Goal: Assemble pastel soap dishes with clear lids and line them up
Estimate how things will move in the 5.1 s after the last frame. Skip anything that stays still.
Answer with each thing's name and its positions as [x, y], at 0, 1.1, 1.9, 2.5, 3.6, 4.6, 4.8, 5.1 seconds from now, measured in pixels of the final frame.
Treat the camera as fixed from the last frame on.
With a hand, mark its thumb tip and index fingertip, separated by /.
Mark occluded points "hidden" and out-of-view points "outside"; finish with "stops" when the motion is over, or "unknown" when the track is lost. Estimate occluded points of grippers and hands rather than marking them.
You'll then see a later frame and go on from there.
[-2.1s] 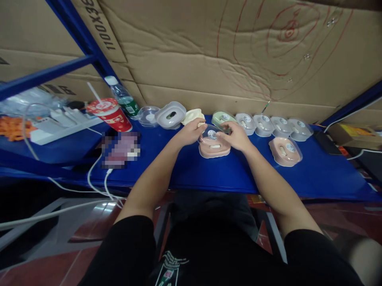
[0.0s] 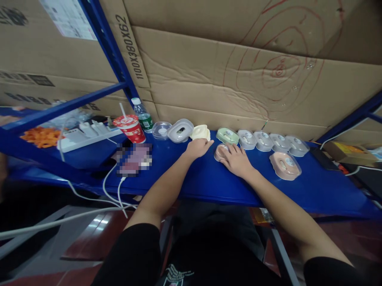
pink soap dish: [223, 154] [273, 164] stops
clear lid with sticker: [224, 151] [273, 161] stops
cream soap dish base: [200, 132] [200, 132] [220, 145] [215, 160] [215, 168] hidden hidden hidden
lavender slotted soap dish: [180, 130] [180, 130] [180, 130] [174, 154] [216, 158] stops
left hand: [213, 141]/[207, 149] [196, 139]/[200, 135] [211, 137]/[208, 140] [183, 152]/[178, 149] [213, 151]/[214, 151] [181, 127]/[181, 126] [166, 137]/[164, 134] [164, 135]/[165, 133]
right hand: [221, 160]/[220, 147] [240, 156]/[241, 152] [228, 140]/[229, 139] [221, 155]/[222, 152] [225, 151]/[229, 158] [220, 151]/[227, 161] stops

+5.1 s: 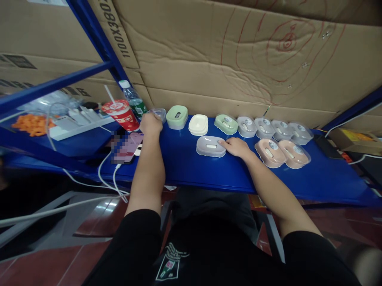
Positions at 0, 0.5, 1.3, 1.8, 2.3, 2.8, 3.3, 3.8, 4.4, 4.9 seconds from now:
lavender slotted soap dish: [211, 146] [211, 146] [212, 146] [217, 148] [247, 145] [258, 147] stops
clear lid with sticker: [158, 115] [165, 95] [213, 142] [218, 144] [247, 141] [258, 143] stops
cream soap dish base: [198, 124] [198, 124] [198, 124] [198, 124] [198, 124] [199, 122] [207, 119] [211, 147] [208, 151] [208, 155]
green slotted soap dish: [177, 115] [177, 115] [177, 115] [177, 115] [177, 115] [177, 115] [177, 115] [177, 115] [178, 113] [210, 143]
left hand: [159, 122]/[159, 120] [166, 103]/[160, 96] [205, 134]/[199, 142] [212, 143]/[202, 149] unknown
right hand: [217, 140]/[225, 150] [220, 136]/[227, 143] [218, 137]/[227, 150] [225, 135]/[232, 142] [215, 135]/[216, 131] [233, 126]/[231, 125] [230, 126]/[229, 126] [218, 145]/[221, 143] [216, 143]/[217, 143] [223, 128]/[220, 134]

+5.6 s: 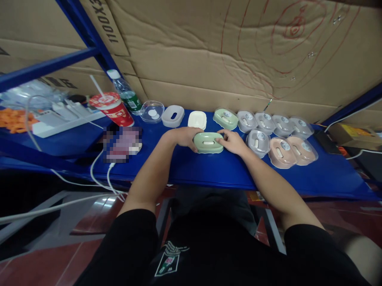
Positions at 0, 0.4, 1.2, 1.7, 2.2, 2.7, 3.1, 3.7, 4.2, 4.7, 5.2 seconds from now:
green slotted soap dish: [208, 143] [208, 140] [208, 141] [208, 142] [208, 142] [211, 141] [220, 143] [238, 144] [248, 142] [243, 140] [243, 140]
clear lid with sticker: [152, 111] [152, 111] [156, 94] [214, 125] [209, 137] [212, 137] [221, 139] [239, 140] [248, 138] [243, 136] [243, 136]
cream soap dish base: [197, 120] [197, 120] [197, 120] [197, 120] [197, 120] [197, 120] [197, 120] [199, 118] [201, 122] [199, 140] [200, 139]
left hand: [196, 152]/[205, 137] [189, 124]/[187, 115] [159, 100]/[152, 101] [207, 113]/[208, 119] [204, 129]/[195, 140] [205, 129]/[200, 137] [216, 136]/[207, 145] [208, 130]/[209, 125] [203, 134]/[206, 129] [191, 123]/[187, 118] [183, 121]/[176, 114]
right hand: [215, 139]/[215, 135] [215, 136]/[217, 133] [216, 135]/[219, 130] [223, 125]/[222, 129] [214, 133]/[224, 146] [218, 131]/[221, 136] [227, 121]/[227, 122] [200, 148]/[201, 129] [211, 140]/[219, 126] [209, 145]/[207, 142] [206, 148]/[206, 134]

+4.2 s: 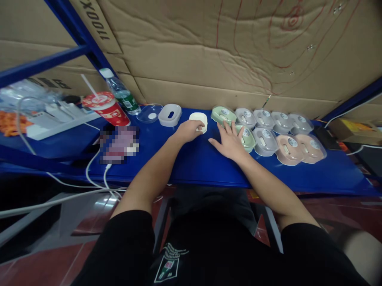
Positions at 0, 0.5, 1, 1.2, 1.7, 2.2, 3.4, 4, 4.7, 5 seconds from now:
cream soap dish base: [199, 121] [197, 139] [198, 138] [198, 139] [199, 140] hidden hidden hidden hidden hidden
lavender slotted soap dish: [170, 115] [172, 110] [173, 112] [180, 116] [191, 121] [201, 137] stops
clear lid with sticker: [149, 114] [149, 114] [149, 114] [149, 114] [149, 114] [149, 114] [200, 110] [200, 129] [200, 134] [201, 133]
left hand: [201, 133]/[204, 128] [189, 121]/[185, 117] [180, 120]/[173, 113] [187, 120]/[175, 110] [190, 129]/[190, 111] [195, 145]/[206, 131] [196, 113]/[195, 99] [196, 113]/[200, 114] [197, 123]/[190, 132] [198, 129]/[196, 127]
right hand: [209, 139]/[217, 124] [208, 144]/[205, 141] [204, 147]/[204, 133] [205, 147]/[204, 130] [204, 144]/[214, 117] [203, 148]/[207, 126] [207, 133]/[226, 110] [206, 140]/[214, 112] [204, 145]/[208, 124] [205, 143]/[211, 123]

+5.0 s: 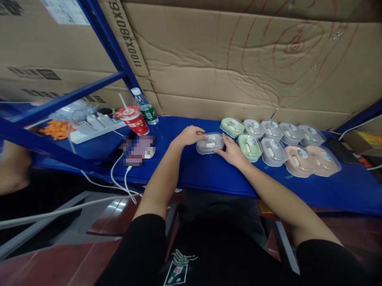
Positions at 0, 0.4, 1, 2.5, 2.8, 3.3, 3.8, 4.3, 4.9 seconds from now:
green slotted soap dish: [249, 148] [249, 148] [249, 148] [244, 154] [235, 149] [232, 149] [222, 148] stops
clear lid with sticker: [251, 144] [251, 144] [251, 144] hidden [236, 145] [231, 145] [224, 145] stops
lavender slotted soap dish: [210, 145] [201, 136] [217, 134] [219, 126] stops
clear lid with sticker: [210, 141] [201, 132] [218, 131] [219, 123] stops
left hand: [208, 138]/[206, 136] [198, 130]/[194, 130] [215, 145]/[211, 124] [217, 140]/[211, 129] [216, 141]/[211, 132] [213, 135]/[208, 125] [219, 158]/[226, 137] [222, 158]/[226, 136] [223, 158]/[227, 136]
right hand: [214, 151]/[219, 133] [213, 152]/[219, 130] [215, 149]/[222, 126] [227, 146]/[232, 135] [223, 151]/[225, 137] [224, 151]/[228, 133] [219, 157]/[217, 140] [218, 155]/[217, 139] [220, 150]/[219, 137]

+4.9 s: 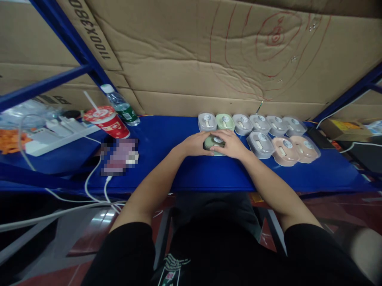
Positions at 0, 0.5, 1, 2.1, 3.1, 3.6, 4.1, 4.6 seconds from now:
cream soap dish base: hidden hidden hidden hidden [217, 148] [208, 138] [209, 162] [207, 161]
green slotted soap dish: [214, 145] [215, 146] [216, 146] [213, 141] [210, 136] [220, 129] [223, 128] [224, 128]
clear lid with sticker: [215, 141] [216, 138] [172, 120] [165, 124] stops
left hand: [213, 155]/[216, 133] [214, 151]/[214, 130] [161, 117]/[164, 119] [210, 154]/[213, 131] [210, 148]/[211, 129] [207, 145]/[206, 128] [204, 133]/[201, 132] [201, 153]/[201, 150]
right hand: [210, 148]/[208, 134] [211, 144]/[211, 131] [216, 135]/[220, 118] [210, 151]/[210, 132] [210, 149]/[210, 130] [218, 136]/[219, 121] [221, 134]/[230, 111] [232, 124]/[225, 114]

